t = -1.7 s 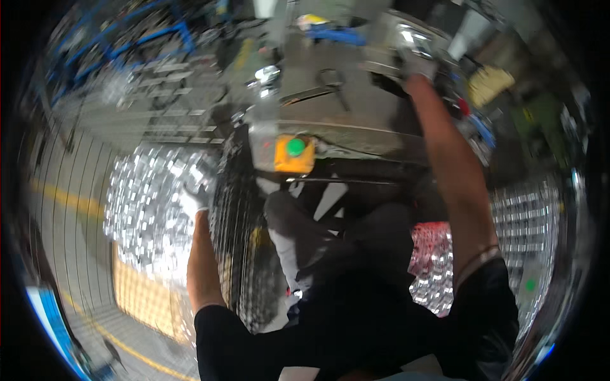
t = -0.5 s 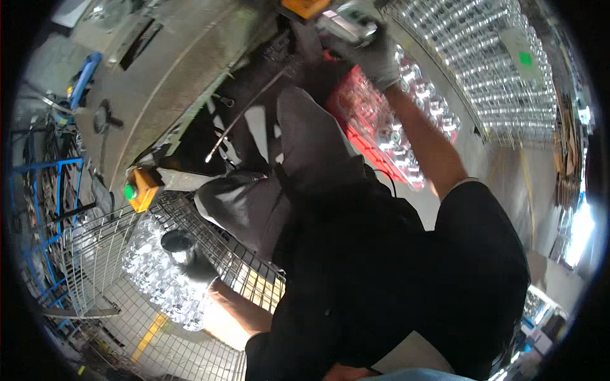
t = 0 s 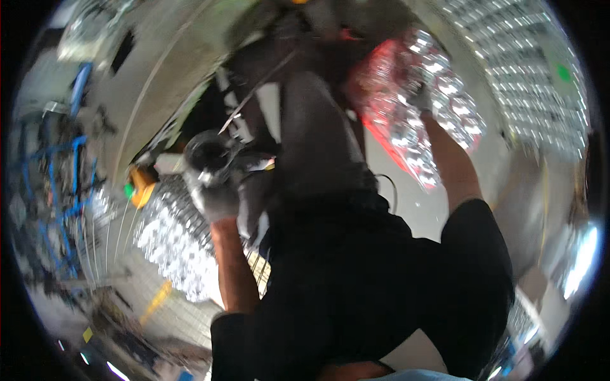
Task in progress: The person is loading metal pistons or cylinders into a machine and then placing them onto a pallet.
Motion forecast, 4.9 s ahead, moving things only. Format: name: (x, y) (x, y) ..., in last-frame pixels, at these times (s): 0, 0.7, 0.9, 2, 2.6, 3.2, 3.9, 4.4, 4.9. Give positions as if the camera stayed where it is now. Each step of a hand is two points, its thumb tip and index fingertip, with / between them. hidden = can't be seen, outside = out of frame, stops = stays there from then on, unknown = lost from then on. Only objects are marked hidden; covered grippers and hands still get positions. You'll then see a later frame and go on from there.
shiny metal cylinder: (210, 157) (110, 108) (105, 42) (122, 3) (110, 7) (110, 7) (110, 7) (110, 7) outside
left hand: (195, 164)/(212, 142) (103, 126)/(111, 96) (87, 63)/(102, 37) (110, 17)/(131, 5) (123, 179)/(110, 175) (163, 178)/(132, 176) (212, 219)/(200, 228) (213, 220)/(203, 230) (194, 228)/(188, 235)
right hand: (413, 96)/(423, 81) (395, 82)/(402, 65) (342, 69)/(347, 50) outside outside outside outside outside outside

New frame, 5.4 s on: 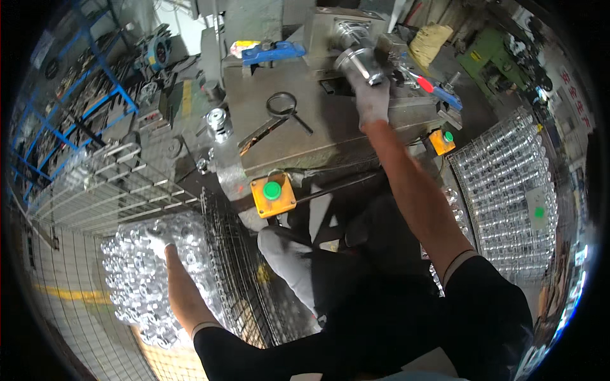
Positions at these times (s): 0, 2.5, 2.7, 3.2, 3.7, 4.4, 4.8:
shiny metal cylinder: (360, 67) (429, 208) (433, 201) hidden hidden hidden hidden
shiny metal cylinder: hidden (366, 169) (369, 147) (366, 62) (344, 44) (359, 42) (362, 42)
red-handled toggle clamp: (419, 81) (419, 81) (419, 81) (419, 81) (419, 81) (410, 72) (417, 66)
left hand: (165, 228)/(143, 227) (338, 179)/(336, 162) (333, 151)/(335, 133) (336, 52)/(347, 59) (334, 50)/(342, 55) (339, 40)/(350, 52) (260, 117)/(252, 108)
right hand: (352, 71)/(370, 65) (429, 202)/(435, 195) (432, 199)/(441, 191) (428, 189)/(434, 177) (431, 173)/(436, 159) (411, 50)/(400, 57) (447, 101)/(442, 97)

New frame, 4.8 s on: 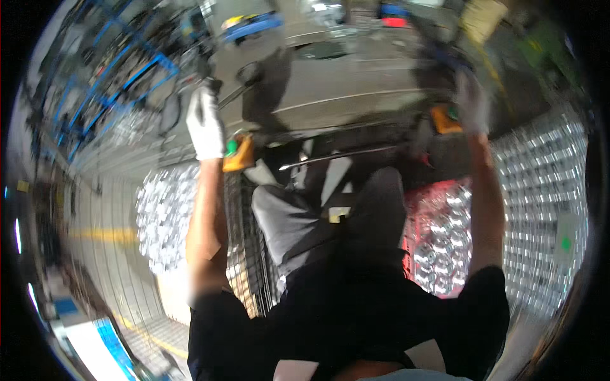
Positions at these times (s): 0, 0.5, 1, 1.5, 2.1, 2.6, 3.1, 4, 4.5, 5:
shiny metal cylinder: (326, 11) (326, 11) (326, 11) (326, 11) (326, 11) (326, 11) outside (471, 167) (439, 210) (440, 203)
shiny metal cylinder: hidden hidden hidden hidden hidden (176, 262) (171, 263) (291, 203) (335, 198) (328, 199)
red-handled toggle clamp: (389, 22) (389, 22) (389, 22) (389, 22) (386, 25) (385, 28) (407, 41) stops
left hand: (215, 88)/(219, 80) (270, 162)/(241, 138) (252, 208)/(228, 198) (233, 240)/(214, 239) (189, 256)/(177, 263) (172, 262)/(165, 268) (170, 260)/(166, 268) (260, 199)/(271, 187) (284, 195)/(306, 187) (283, 198)/(298, 186)
right hand: (457, 72)/(456, 69) (448, 119)/(460, 100) (442, 145)/(455, 131) (408, 144)/(429, 123) (426, 10)/(428, 3) (369, 38)/(389, 26) (342, 8)/(358, 7) (456, 174)/(483, 163) (448, 210)/(445, 210) (436, 199)/(447, 195)

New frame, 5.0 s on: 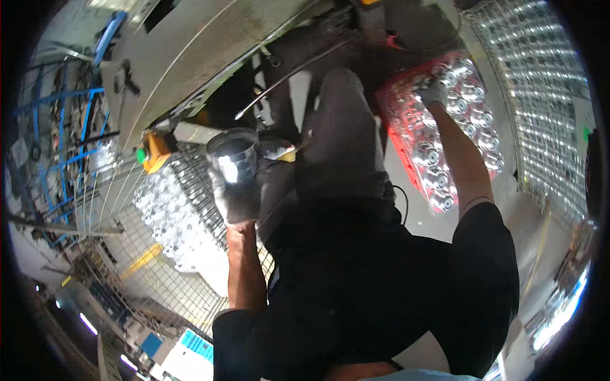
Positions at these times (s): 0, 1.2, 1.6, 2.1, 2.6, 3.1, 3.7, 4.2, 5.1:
shiny metal cylinder: (234, 157) outside outside outside stops
left hand: (213, 167)/(227, 145) outside outside outside (89, 52)/(103, 39) (181, 141)/(150, 135) (179, 160)/(152, 168) (232, 191)/(217, 198) (193, 234)/(188, 242)
right hand: (420, 85)/(433, 76) (385, 69)/(393, 50) (318, 23)/outside outside outside outside (356, 0)/outside outside outside

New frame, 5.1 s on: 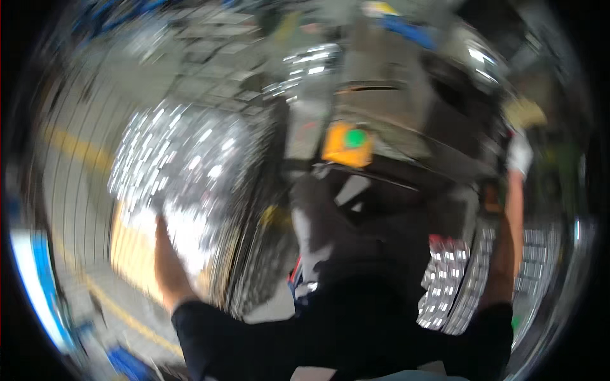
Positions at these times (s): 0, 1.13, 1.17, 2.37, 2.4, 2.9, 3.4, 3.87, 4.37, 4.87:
shiny metal cylinder: (481, 65) (481, 64) (479, 63) (466, 260) (461, 266) (408, 271) (431, 257) hidden hidden hidden
shiny metal cylinder: hidden (200, 184) (209, 182) (401, 208) (405, 207) (440, 211) (465, 153) (473, 82) (468, 68) (472, 69)
left hand: (163, 195)/(148, 195) (182, 194)/(188, 179) (188, 192)/(197, 176) (368, 204)/(377, 191) (372, 203)/(381, 191) (417, 202)/(419, 192) (447, 145)/(451, 134) (464, 70)/(472, 79) (459, 61)/(467, 71) (455, 56)/(462, 65)
right hand: (515, 134)/(515, 134) (475, 54)/(491, 73) (476, 54)/(491, 70) (459, 258)/(467, 264) (455, 264)/(463, 269) (403, 272)/(416, 268) (422, 264)/(432, 264) (432, 247)/(436, 244) (441, 239)/(443, 234) (510, 157)/(519, 148)

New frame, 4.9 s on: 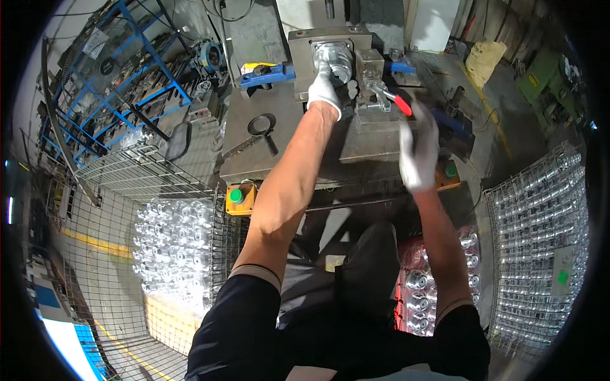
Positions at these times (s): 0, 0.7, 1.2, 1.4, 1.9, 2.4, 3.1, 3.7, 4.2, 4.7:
shiny metal cylinder: (335, 63) (322, 63) (322, 63) (322, 63) (322, 63) (322, 63) (322, 63) (325, 48) (339, 73) (440, 179)
shiny metal cylinder: hidden hidden hidden hidden hidden hidden hidden hidden (147, 299) (148, 266)
left hand: (311, 65)/(325, 67) (251, 124)/(251, 113) (247, 217)/(227, 193) (251, 220)/(227, 195) (216, 257)/(198, 255) (225, 273)/(206, 272) (220, 271)/(204, 271) (163, 294)/(156, 300) (145, 293)/(144, 301) (137, 277)/(139, 263)
right hand: (393, 125)/(403, 105) (415, 97)/(416, 88) (432, 171)/(443, 152) (428, 169)/(440, 148) (421, 176)/(438, 155) (387, 102)/(399, 80) (362, 89)/(371, 71) (328, 51)/(344, 50) (330, 83)/(369, 68) (416, 174)/(459, 150)

